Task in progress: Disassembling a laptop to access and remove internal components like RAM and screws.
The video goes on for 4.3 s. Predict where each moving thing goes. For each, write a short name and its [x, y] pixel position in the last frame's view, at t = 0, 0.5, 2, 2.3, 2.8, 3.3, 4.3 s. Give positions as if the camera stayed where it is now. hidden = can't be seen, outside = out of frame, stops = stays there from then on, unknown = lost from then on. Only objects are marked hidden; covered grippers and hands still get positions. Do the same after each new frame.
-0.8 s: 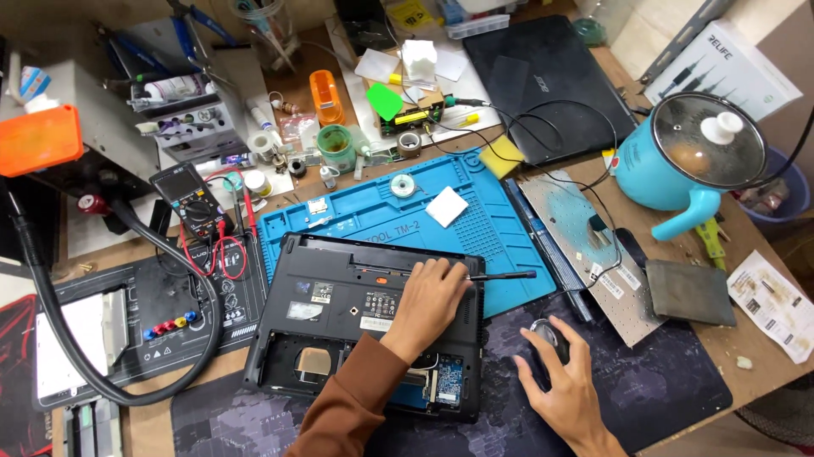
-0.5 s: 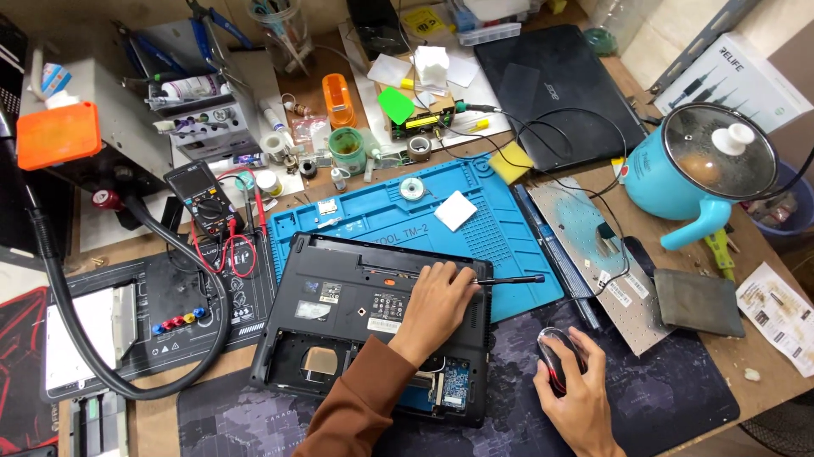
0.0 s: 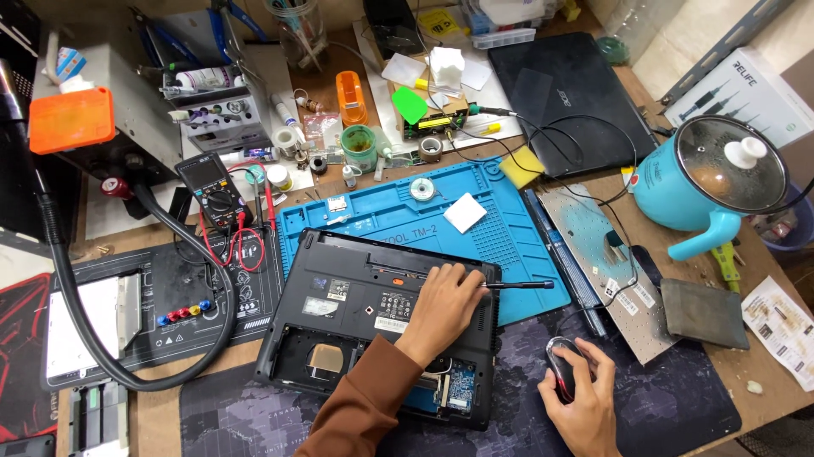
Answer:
black and red computer mouse: [567, 367] [562, 365] [563, 357] [561, 356] stops

